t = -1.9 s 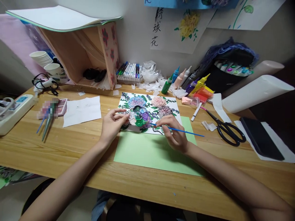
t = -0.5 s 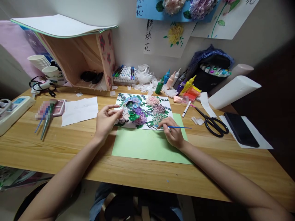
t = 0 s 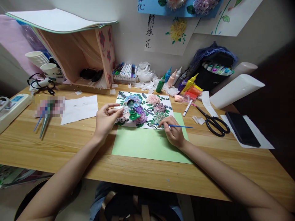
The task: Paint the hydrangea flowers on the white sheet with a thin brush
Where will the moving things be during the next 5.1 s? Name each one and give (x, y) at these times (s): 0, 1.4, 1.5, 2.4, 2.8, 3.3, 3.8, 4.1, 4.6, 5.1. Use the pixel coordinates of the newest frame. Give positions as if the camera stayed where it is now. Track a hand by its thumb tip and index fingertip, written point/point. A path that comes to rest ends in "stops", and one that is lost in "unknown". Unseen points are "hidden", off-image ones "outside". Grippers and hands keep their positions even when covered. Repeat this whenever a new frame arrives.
thin blue paintbrush: (171, 126) (178, 130) (176, 132) (175, 132) (174, 132) (175, 131) (174, 131) (178, 136) (179, 134) (175, 134)
small flower-shaped paint palette: (132, 110) (134, 112) (135, 112) (137, 114) (137, 114) (137, 114) (137, 114) (139, 115) (144, 116) (159, 97)
left hand: (125, 109)/(120, 105) (127, 111)/(122, 107) (128, 111)/(123, 107) (130, 112)/(125, 109) (130, 112)/(125, 108) (130, 112)/(125, 108) (130, 113)/(125, 108) (132, 114)/(127, 109) (137, 115)/(133, 110) (153, 93)/(147, 90)
right hand: (165, 124)/(160, 128) (169, 127)/(163, 127) (167, 129)/(162, 128) (168, 131)/(164, 131) stops

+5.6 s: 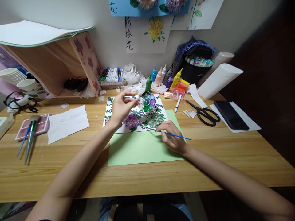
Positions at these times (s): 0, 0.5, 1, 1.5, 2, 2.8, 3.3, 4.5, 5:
thin blue paintbrush: (169, 134) (168, 132) (183, 133) (179, 127) (175, 129) (172, 130) (170, 129) (174, 129) (172, 129)
small flower-shaped paint palette: (147, 101) (148, 102) (149, 104) (152, 108) (149, 105) (149, 105) (149, 105) (147, 103) (147, 103)
left hand: (141, 99)/(136, 95) (142, 100)/(137, 96) (143, 102)/(138, 98) (147, 105)/(142, 101) (142, 102)/(138, 98) (144, 102)/(139, 99) (144, 102)/(139, 99) (140, 100)/(136, 97) (141, 100)/(136, 97)
right hand: (162, 132)/(157, 133) (162, 131)/(157, 132) (172, 128)/(166, 127) (169, 125)/(163, 122) (168, 128)/(162, 131) (164, 129)/(159, 132) stops

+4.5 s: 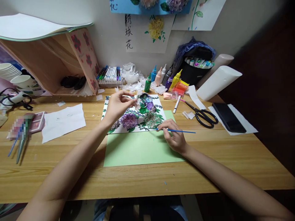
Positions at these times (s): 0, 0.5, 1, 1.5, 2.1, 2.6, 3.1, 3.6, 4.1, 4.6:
thin blue paintbrush: (172, 131) (170, 131) (169, 132) (169, 132) (182, 134) (175, 130) (179, 129) (179, 131) stops
left hand: (139, 100)/(135, 97) (139, 100)/(135, 97) (139, 100)/(135, 97) (140, 100)/(135, 98) (140, 101)/(136, 98) (143, 104)/(138, 101) (139, 99)/(133, 97) stops
right hand: (164, 129)/(159, 132) (162, 130)/(158, 132) (162, 130)/(157, 132) (161, 131)/(156, 133) (169, 129)/(163, 129) (167, 128)/(160, 124) (170, 127)/(165, 131) stops

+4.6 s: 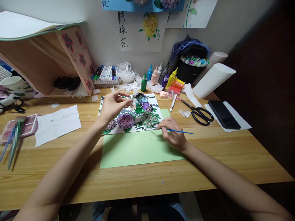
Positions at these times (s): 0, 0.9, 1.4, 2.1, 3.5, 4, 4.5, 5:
thin blue paintbrush: (172, 130) (184, 121) (187, 114) (138, 95) (173, 129) (168, 131) stops
small flower-shaped paint palette: (140, 103) (130, 93) (103, 80) (113, 96) (119, 100) stops
left hand: (135, 100)/(130, 97) (123, 90)/(118, 88) (92, 78)/(88, 76) (103, 89)/(102, 89) (114, 95)/(110, 94) stops
right hand: (164, 128)/(159, 131) (173, 118)/(166, 121) (178, 111)/(172, 113) (134, 92)/(127, 101) (167, 127)/(161, 131) (162, 129)/(157, 133) stops

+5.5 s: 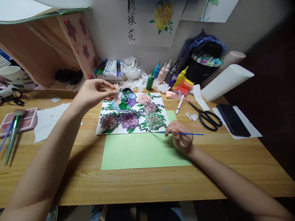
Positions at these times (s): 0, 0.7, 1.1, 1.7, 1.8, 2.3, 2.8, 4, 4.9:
thin blue paintbrush: (177, 133) (179, 128) (179, 127) (199, 116) (202, 109) (200, 126) (215, 121) (114, 94) (113, 101)
small flower-shaped paint palette: (126, 98) (126, 99) (126, 99) (128, 100) (135, 101) (152, 120) (131, 108) (87, 105) (93, 109)
left hand: (120, 93)/(116, 90) (120, 92)/(116, 90) (120, 93)/(116, 90) (123, 93)/(118, 91) (129, 95)/(123, 92) (147, 111)/(141, 110) (120, 103)/(116, 100) (72, 105)/(73, 104) (79, 107)/(79, 106)
right hand: (173, 131)/(167, 137) (176, 125)/(169, 133) (176, 123)/(169, 131) (203, 111)/(189, 117) (209, 105)/(197, 109) (195, 124)/(184, 123) (212, 118)/(200, 116) (113, 94)/(106, 96) (114, 103)/(107, 104)

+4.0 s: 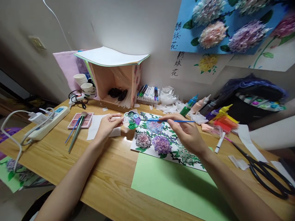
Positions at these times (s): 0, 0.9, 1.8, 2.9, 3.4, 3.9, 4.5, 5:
thin blue paintbrush: (168, 121) (167, 126) (161, 124) (113, 118) (110, 119) (106, 118) (102, 112) (104, 113)
small flower-shaped paint palette: (132, 120) (136, 124) (137, 124) (122, 122) stops
left hand: (126, 118)/(123, 116) (130, 121)/(126, 119) (131, 122)/(127, 120) (97, 124)/(98, 123) (100, 131)/(100, 124) (100, 130)/(101, 122) stops
right hand: (168, 121)/(160, 120) (167, 128)/(161, 127) (162, 124)/(156, 125) (115, 119)/(111, 121) (114, 119)/(109, 122) (108, 117)/(109, 123) (98, 108)/(101, 113) (103, 112)/(104, 116)

